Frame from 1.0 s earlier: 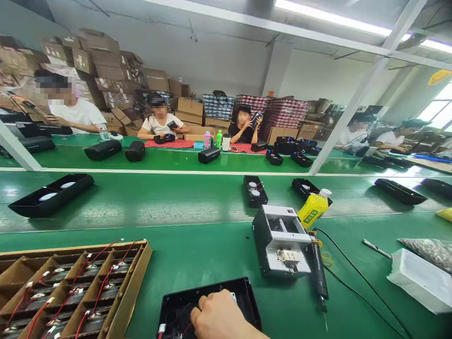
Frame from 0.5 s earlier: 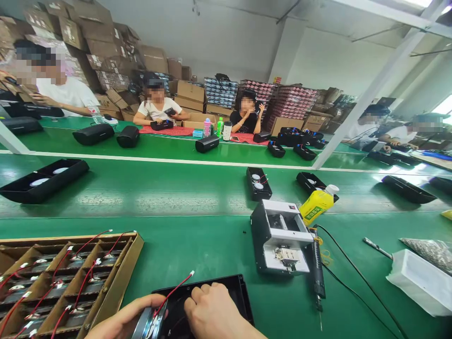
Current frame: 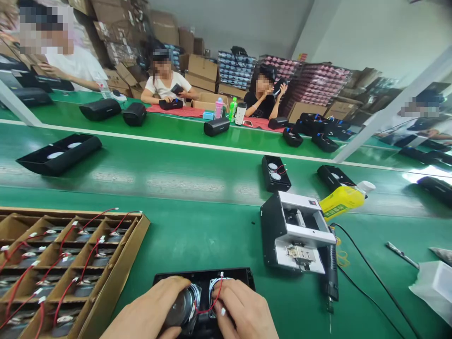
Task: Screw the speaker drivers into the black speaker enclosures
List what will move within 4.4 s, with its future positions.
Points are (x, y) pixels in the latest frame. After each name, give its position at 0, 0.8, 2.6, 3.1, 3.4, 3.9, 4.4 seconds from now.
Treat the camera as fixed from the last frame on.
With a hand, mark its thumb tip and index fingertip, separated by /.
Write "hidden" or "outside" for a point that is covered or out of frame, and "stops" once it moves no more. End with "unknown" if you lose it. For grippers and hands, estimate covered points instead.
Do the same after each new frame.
round silver speaker driver: (181, 307) (189, 300) hidden (212, 288) stops
round silver speaker driver: (220, 296) (221, 297) (237, 297) stops
black electric screwdriver with yellow cord: (331, 266) (331, 266) (354, 273) outside outside outside (442, 304)
left hand: (162, 319)/(191, 289) (184, 305)/(196, 290) unknown
right hand: (223, 299)/(214, 300) (224, 302)/(213, 300) (346, 256)/(344, 256) outside/(429, 260) outside outside/(451, 268) outside

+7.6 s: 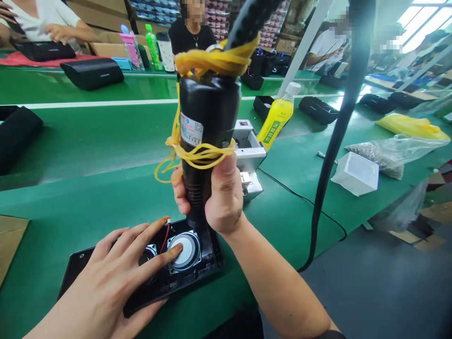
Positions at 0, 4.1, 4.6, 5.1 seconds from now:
black electric screwdriver with yellow cord: (205, 141) (345, 93) (336, 99) (338, 118)
right hand: (227, 154)/(179, 176) (449, 74)/(284, 124) (434, 74)/(283, 104) unknown

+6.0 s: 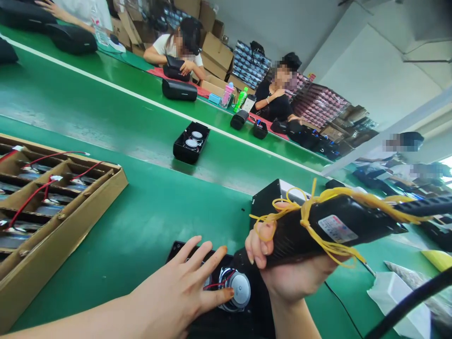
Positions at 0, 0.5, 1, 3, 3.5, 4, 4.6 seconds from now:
black electric screwdriver with yellow cord: (321, 231) (305, 228) (302, 249) outside outside outside (334, 241)
left hand: (199, 329)/(236, 294) (199, 338)/(238, 293) (186, 329)/(237, 291) unknown
right hand: (368, 253)/(273, 209) (343, 248)/(267, 214) (304, 251)/(251, 234) outside/(411, 232) outside/(387, 241) unknown

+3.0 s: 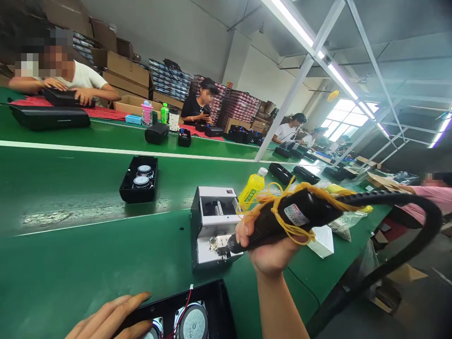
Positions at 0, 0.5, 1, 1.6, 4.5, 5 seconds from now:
black electric screwdriver with yellow cord: (282, 218) (279, 221) (297, 242) (200, 246) (270, 216) (269, 224)
right hand: (316, 233)/(260, 204) (308, 232)/(254, 216) (369, 244)/(281, 207) (221, 252)/(171, 277) (294, 224)/(251, 209) (296, 233)/(247, 230)

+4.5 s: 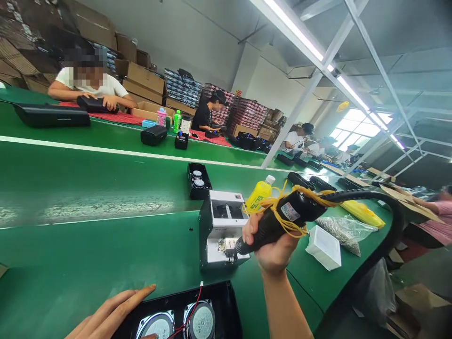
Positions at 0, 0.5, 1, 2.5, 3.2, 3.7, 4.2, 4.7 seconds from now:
black electric screwdriver with yellow cord: (279, 220) (278, 227) (263, 233) (137, 270) (144, 275) (298, 216) (277, 219) (297, 234)
right hand: (301, 228)/(261, 213) (303, 236)/(257, 232) (316, 240)/(237, 261) (138, 292)/(114, 299) (147, 285)/(117, 295) (330, 229)/(269, 222) (299, 225)/(256, 216) (330, 250)/(268, 225)

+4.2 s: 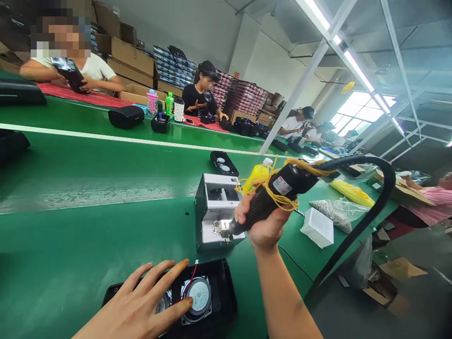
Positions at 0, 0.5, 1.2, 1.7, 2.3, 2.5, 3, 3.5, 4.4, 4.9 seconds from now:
black electric screwdriver with yellow cord: (272, 196) (292, 209) (299, 278) (289, 275) (280, 300) (279, 302) (324, 236) (278, 198) (300, 224) (261, 302)
left hand: (154, 316)/(191, 297) outside/(194, 300) outside/(198, 298) outside/(198, 302) outside/(198, 301) outside/(200, 303) outside/(196, 299) outside/(195, 300) outside/(196, 299) outside/(196, 303)
right hand: (295, 200)/(250, 195) (327, 222)/(262, 203) (324, 290)/(260, 280) (316, 296)/(254, 290) (279, 289)/(245, 286) (272, 293)/(237, 304) (392, 269)/(299, 226) (299, 204)/(255, 201) (346, 242)/(267, 223) (230, 253)/(209, 240)

